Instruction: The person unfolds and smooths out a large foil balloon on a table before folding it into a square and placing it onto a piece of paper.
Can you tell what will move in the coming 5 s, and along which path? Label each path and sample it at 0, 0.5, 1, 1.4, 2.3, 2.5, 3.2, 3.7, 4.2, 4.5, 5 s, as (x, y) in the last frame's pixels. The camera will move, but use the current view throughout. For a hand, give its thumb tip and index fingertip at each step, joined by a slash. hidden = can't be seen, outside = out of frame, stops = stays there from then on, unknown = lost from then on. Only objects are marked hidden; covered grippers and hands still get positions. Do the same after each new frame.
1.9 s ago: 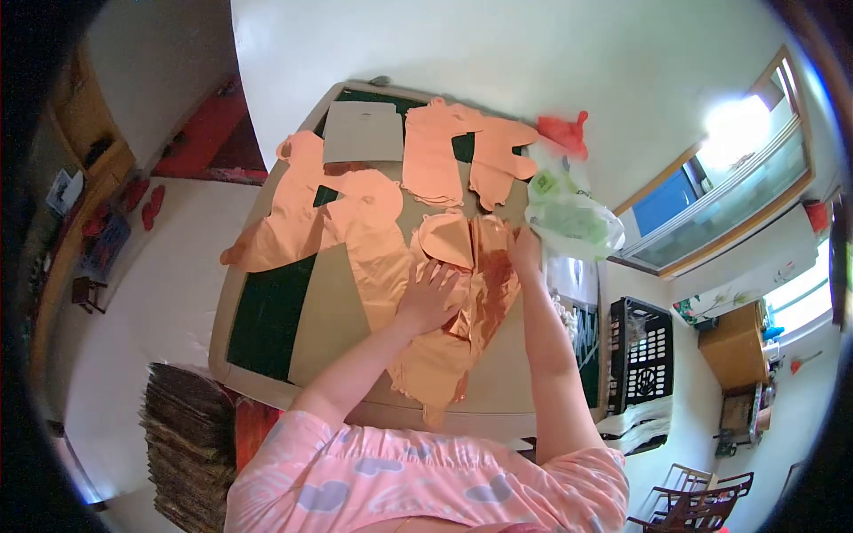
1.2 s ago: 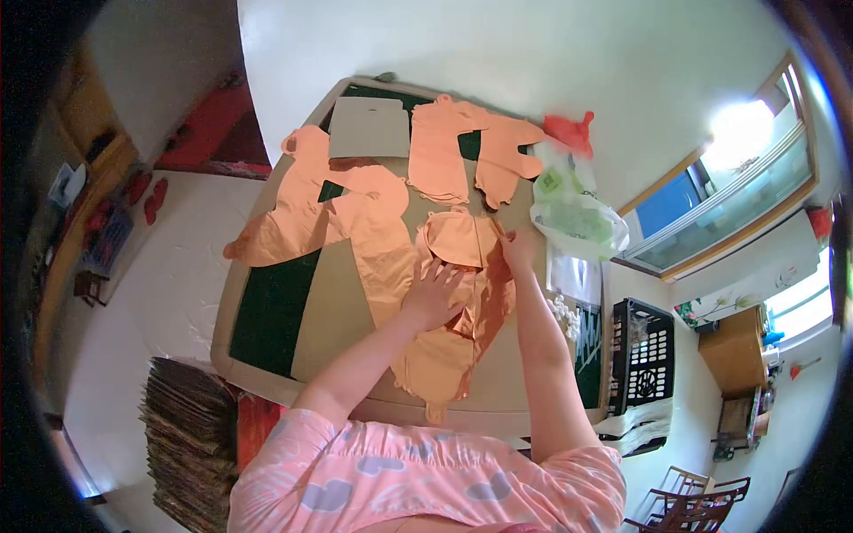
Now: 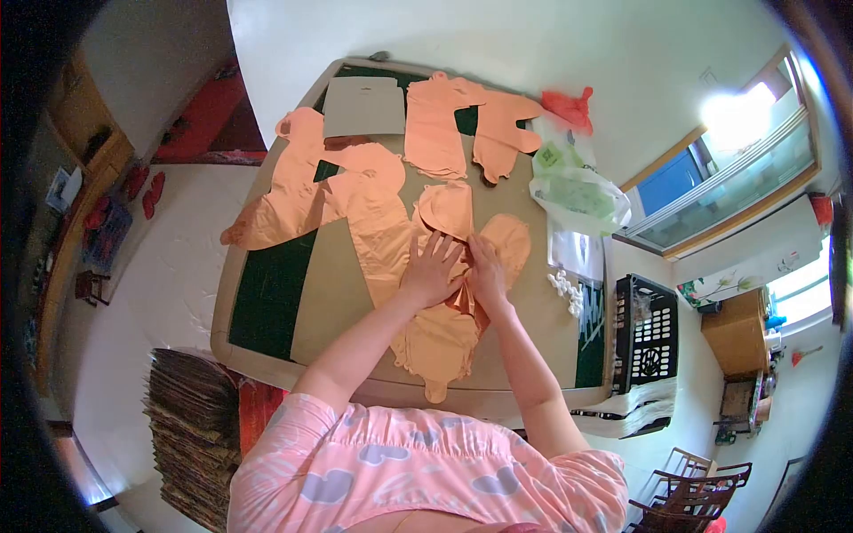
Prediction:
rose-gold foil balloon: (446, 290) (444, 291) (447, 284) (448, 285) (444, 284) (439, 283) (435, 289) (435, 291) (433, 290) stops
left hand: (462, 277)/(458, 244) (461, 254)/(462, 230) (455, 254)/(458, 234) unknown
right hand: (476, 264)/(474, 237) (467, 265)/(465, 242) (499, 255)/(508, 247) (515, 260)/(529, 263) (466, 273)/(465, 250) (467, 272)/(465, 251) (482, 323)/(467, 304) (484, 383)/(464, 363) (459, 253)/(458, 235) stops

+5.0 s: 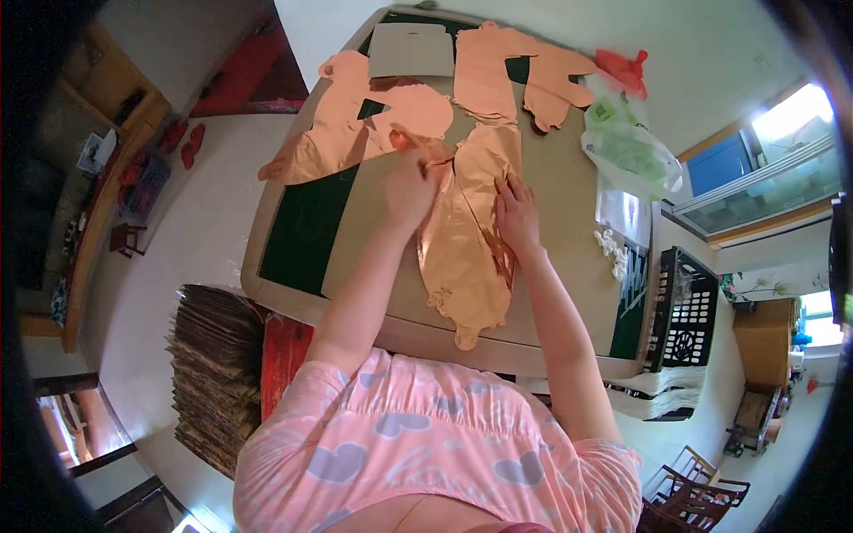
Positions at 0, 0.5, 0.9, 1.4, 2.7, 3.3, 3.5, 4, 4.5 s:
left hand: (438, 170)/(428, 166) (485, 185)/(476, 178) (473, 170)/(465, 165) (491, 199)/(484, 171) (463, 188)/(463, 165) (438, 307)/(439, 255) (437, 289)/(438, 245) (464, 334)/(476, 319) (456, 232)/(462, 211)

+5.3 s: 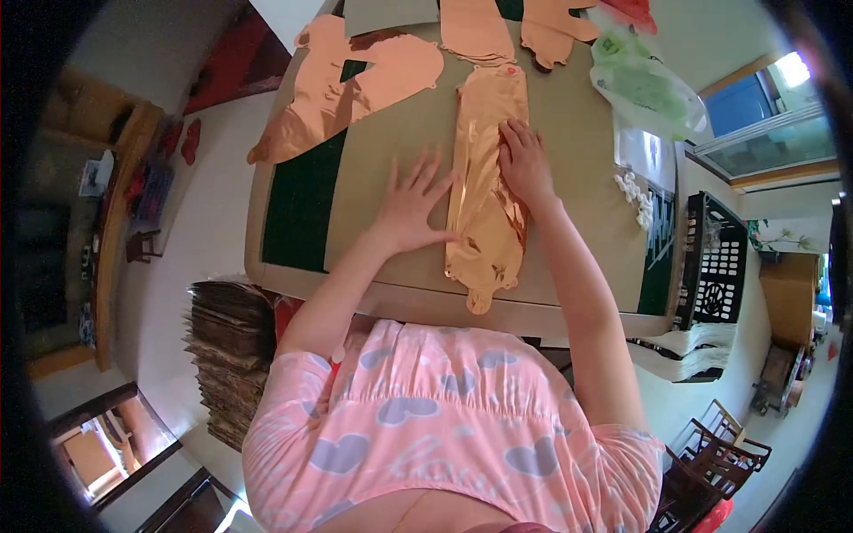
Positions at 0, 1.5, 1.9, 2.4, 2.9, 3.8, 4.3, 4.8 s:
rose-gold foil balloon: (488, 180) (487, 156) (487, 160) (485, 171) (499, 174) (493, 138) (488, 138) (489, 212)
grey cardboard sheet: (391, 11) outside outside outside (433, 193) (483, 198) stops
left hand: (454, 236)/(454, 169) (378, 35)/(378, 31) (373, 16)/(373, 8) (365, 18)/(373, 4) (416, 234)/(421, 226) (472, 224)/(476, 192) (470, 227)/(474, 194) (469, 228)/(473, 184)
right hand: (505, 145)/(504, 125) (505, 146)/(505, 124) (505, 146)/(504, 124) (504, 145)/(504, 124) (511, 139)/(509, 124) (528, 201)/(530, 179) (520, 116)/(523, 119) (529, 165)/(523, 153)

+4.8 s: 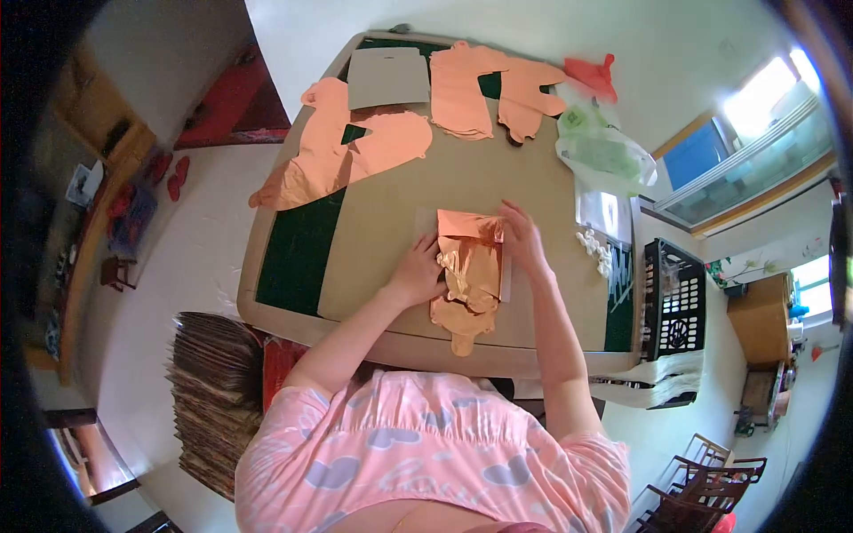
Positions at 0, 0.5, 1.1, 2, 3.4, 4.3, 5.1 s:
rose-gold foil balloon: (469, 266) (462, 270) (469, 270) (472, 262) (472, 251) (478, 211) (471, 208)
grey cardboard sheet: (462, 256) (453, 256) (453, 256) (461, 251) (548, 308) (480, 283) (480, 282)
left hand: (451, 282)/(454, 243) (428, 251)/(430, 230) (451, 255)/(450, 231) (450, 247)/(448, 224) (439, 218)/(440, 196) (478, 211)/(486, 194) (449, 194)/(458, 175)
right hand: (503, 226)/(498, 216) (479, 242)/(475, 222) (505, 234)/(504, 223) (500, 252)/(511, 248) (593, 303)/(594, 300) (505, 240)/(505, 221) (492, 203)/(497, 185)

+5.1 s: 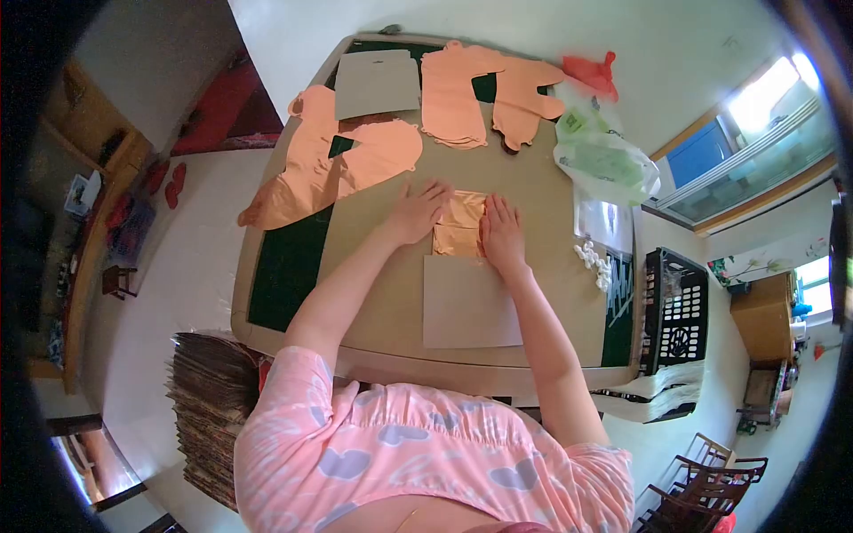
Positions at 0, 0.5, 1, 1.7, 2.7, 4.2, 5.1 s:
rose-gold foil balloon: (462, 224) (463, 225) (463, 224) (469, 225) (470, 225) (472, 221) (470, 282)
left hand: (440, 209)/(449, 189) (441, 241)/(450, 235) (441, 252)/(447, 241) (447, 274)/(455, 246) (449, 240)/(431, 219) (451, 232)/(444, 226) (442, 275)/(445, 269)
right hand: (486, 217)/(491, 198) (485, 218)/(491, 198) (485, 218)/(490, 197) (498, 216)/(500, 197) (459, 292)/(453, 266) (468, 308)/(474, 280) (465, 304)/(468, 281)

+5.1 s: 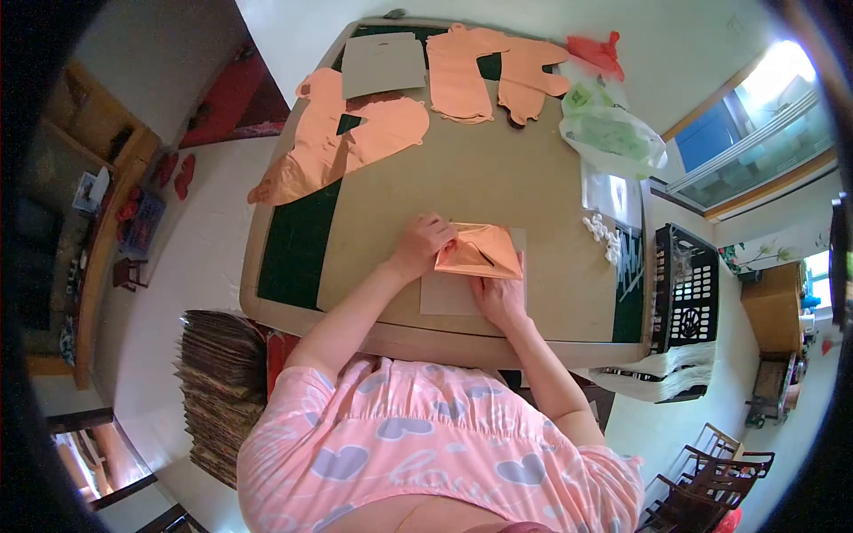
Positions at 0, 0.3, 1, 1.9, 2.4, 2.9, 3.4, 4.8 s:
left hand: (449, 243)/(452, 237) (447, 246)/(452, 239) (423, 245)/(428, 225) (455, 258)/(452, 222) (429, 239)/(428, 215) (464, 238)/(460, 211) (467, 252)/(455, 215) (464, 256)/(451, 213)
right hand: (474, 273)/(476, 250) (524, 265)/(520, 245) (468, 245)/(468, 221) (517, 223)/(521, 220) (476, 241)/(482, 214) (477, 239)/(483, 213) (476, 242)/(483, 214) (517, 231)/(528, 219)

